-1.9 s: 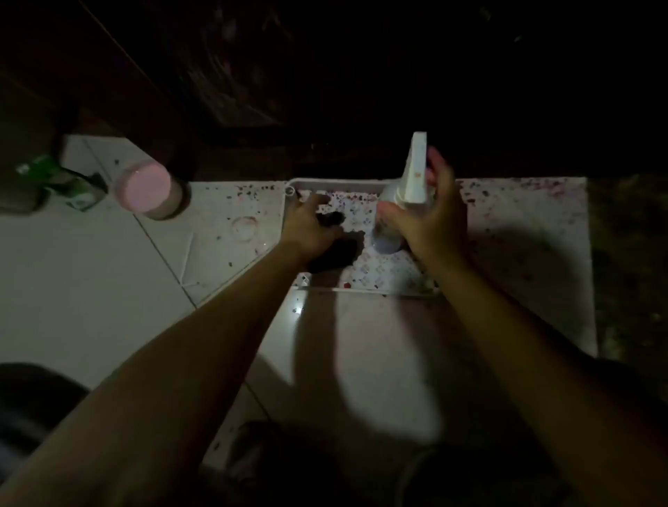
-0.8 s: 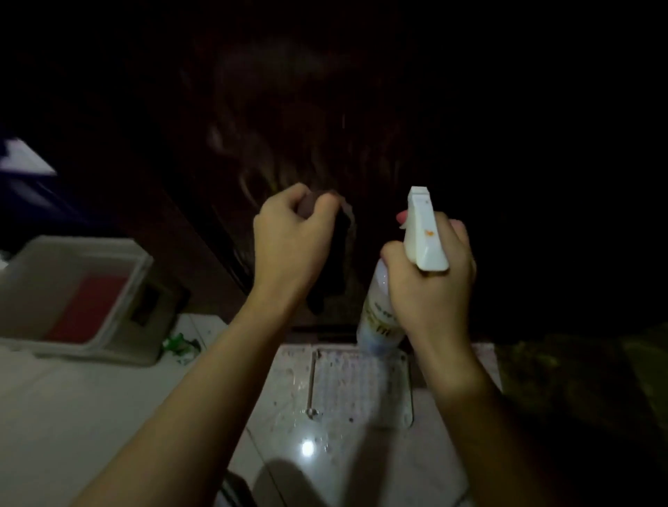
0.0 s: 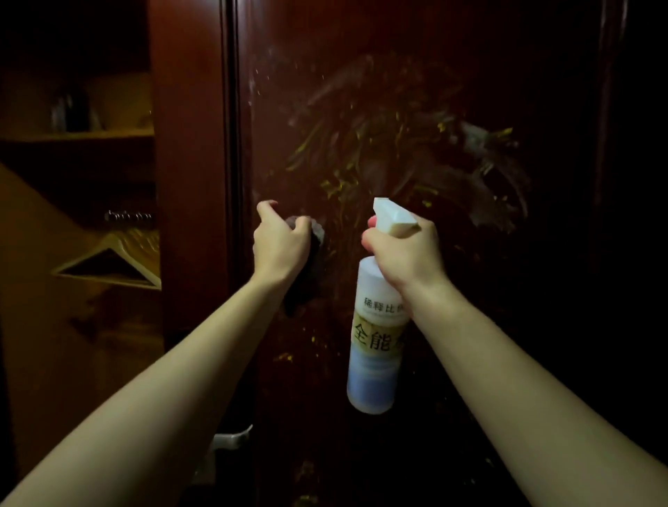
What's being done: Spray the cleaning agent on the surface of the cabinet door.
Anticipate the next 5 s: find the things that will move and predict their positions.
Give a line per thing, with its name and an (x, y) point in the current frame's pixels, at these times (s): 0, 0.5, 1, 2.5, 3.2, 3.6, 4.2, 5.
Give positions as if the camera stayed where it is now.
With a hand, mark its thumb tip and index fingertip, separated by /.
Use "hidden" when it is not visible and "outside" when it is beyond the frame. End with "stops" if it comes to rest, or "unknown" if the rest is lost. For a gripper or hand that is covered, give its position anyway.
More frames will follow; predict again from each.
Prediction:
white spray bottle: (380, 314) (351, 232) (345, 224) (375, 285) (353, 316) (373, 322) (441, 342) (464, 341)
dark cleaning cloth: (309, 259) (293, 249) (290, 247) (301, 266) (294, 271) (299, 270) (299, 277) (304, 286)
left hand: (301, 213)/(275, 200) (287, 206)/(264, 174) (290, 204)/(268, 182) (303, 221)/(282, 193) (301, 230)/(277, 188) (303, 232)/(277, 190) (305, 237)/(284, 201) (310, 253)/(295, 232)
right hand: (368, 234)/(366, 222) (338, 154)/(340, 159) (343, 150)/(345, 154) (370, 208)/(370, 211) (348, 240)/(350, 247) (370, 246)/(374, 255) (437, 266)/(438, 264) (465, 259)/(468, 259)

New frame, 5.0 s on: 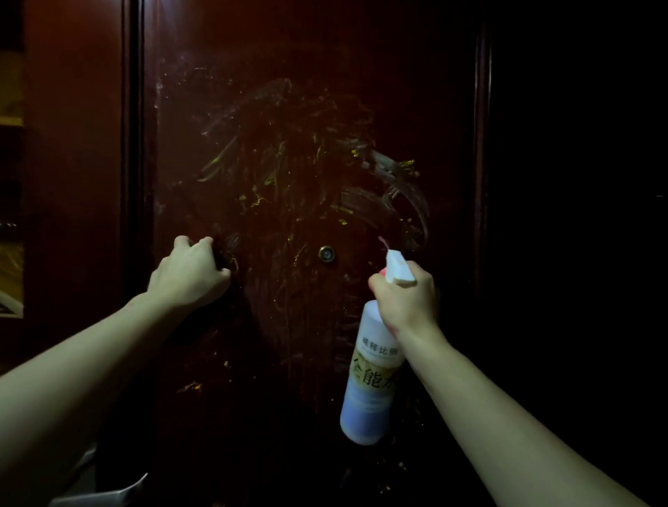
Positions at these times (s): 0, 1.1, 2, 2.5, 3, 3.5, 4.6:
white spray bottle: (377, 352) (275, 430) (252, 471) (325, 474) (358, 476) (382, 496) outside
dark cleaning cloth: (217, 305) (195, 335) hidden hidden hidden hidden hidden
left hand: (225, 269)/(207, 246) (210, 289)/(196, 257) (202, 341)/(185, 313) (210, 333)/(178, 307) (212, 346)/(177, 313) (212, 354)/(182, 330) (185, 385)/(166, 343)
right hand: (377, 274)/(380, 274) (265, 340)/(267, 340) (248, 374)/(250, 378) (317, 388)/(320, 391) (354, 394)/(358, 389) (377, 408)/(381, 404) (251, 474)/(257, 478)

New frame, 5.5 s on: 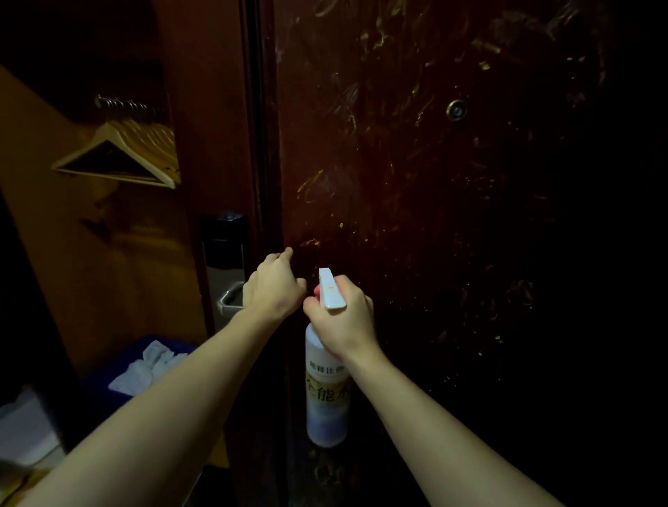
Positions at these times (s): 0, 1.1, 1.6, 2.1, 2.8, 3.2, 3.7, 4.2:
white spray bottle: (328, 370) (440, 413) (505, 424) (498, 420) (430, 442) (386, 466) (345, 476) (342, 486)
left hand: (300, 278)/(286, 243) (365, 304)/(340, 274) (375, 309)/(351, 278) (368, 313)/(348, 285) (337, 331)/(317, 304) (322, 341)/(312, 311) (303, 362)/(305, 325) (302, 373)/(302, 333)
right hand: (310, 296)/(318, 296) (438, 339)/(444, 340) (509, 350)/(519, 351) (503, 347)/(510, 347) (418, 367)/(426, 367) (370, 394)/(380, 395) (329, 406)/(341, 401) (326, 410)/(336, 409)

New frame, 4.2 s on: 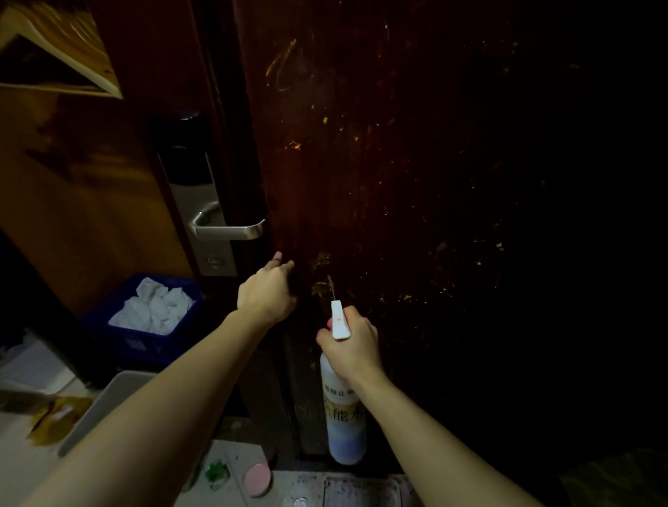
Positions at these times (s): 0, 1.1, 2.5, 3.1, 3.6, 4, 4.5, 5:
white spray bottle: (341, 393) (344, 415) (451, 402) (438, 416) (397, 429) (375, 438) (363, 446) (363, 447)
dark cleaning cloth: hidden hidden (319, 338) (321, 346) (316, 362) (310, 368) (316, 373) (315, 382)
left hand: (294, 294)/(290, 255) (303, 301)/(298, 259) (334, 301)/(310, 268) (332, 312)/(318, 272) (326, 323)/(308, 289) (321, 328)/(298, 294) (325, 337)/(307, 301) (322, 345)/(307, 316)
right hand: (321, 328)/(331, 326) (323, 346)/(336, 352) (444, 341)/(453, 346) (424, 358)/(435, 361) (381, 371)/(392, 376) (361, 379)/(372, 384) (355, 387)/(362, 391) (353, 395)/(360, 398)

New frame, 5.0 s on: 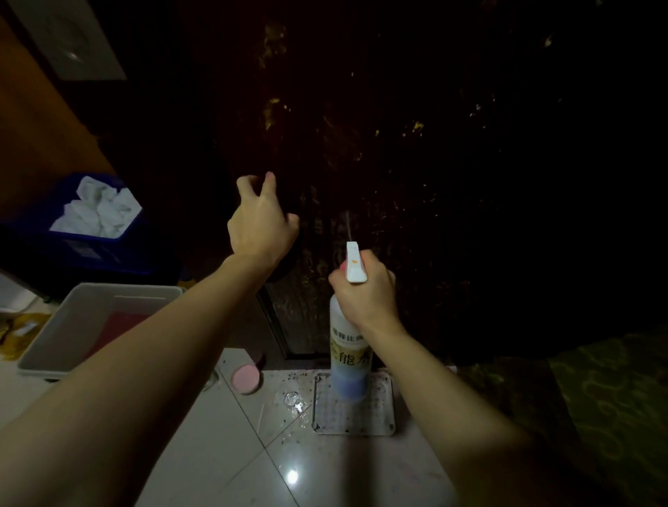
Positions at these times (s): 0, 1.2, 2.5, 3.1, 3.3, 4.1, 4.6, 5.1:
white spray bottle: (350, 335) (339, 359) (320, 387) (311, 394) (311, 401) (359, 382) (398, 372) (410, 373)
left hand: (291, 211)/(266, 169) (290, 245)/(274, 212) (272, 268)/(261, 237) (272, 279)/(264, 248) (270, 282)/(263, 252) (297, 282)/(280, 255) (303, 282)/(283, 259) (323, 283)/(303, 254)
right hand: (336, 272)/(346, 275) (327, 315)/(334, 321) (304, 346)/(312, 352) (287, 357)/(295, 354) (287, 362)/(295, 364) (356, 339)/(361, 347) (406, 329)/(410, 334) (418, 331)/(424, 333)

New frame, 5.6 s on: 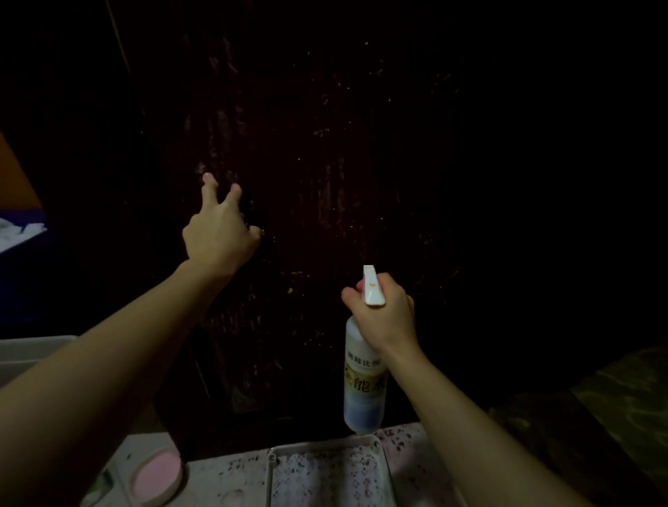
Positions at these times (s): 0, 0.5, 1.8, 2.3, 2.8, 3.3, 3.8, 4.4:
white spray bottle: (365, 361) (315, 414) (338, 468) (332, 481) (299, 465) (304, 439) (327, 455) (322, 462)
left hand: (257, 227)/(233, 182) (244, 275)/(224, 232) (244, 311)/(227, 272) (246, 313)/(230, 275) (243, 312)/(228, 273) (248, 320)/(231, 283) (256, 329)/(240, 295) (257, 326)/(241, 289)
right hand: (344, 287)/(357, 292) (296, 340)/(307, 347) (332, 391)/(340, 396) (323, 407)/(331, 413) (286, 401)/(297, 405) (283, 395)/(300, 384) (309, 426)/(327, 402) (306, 451)/(325, 416)

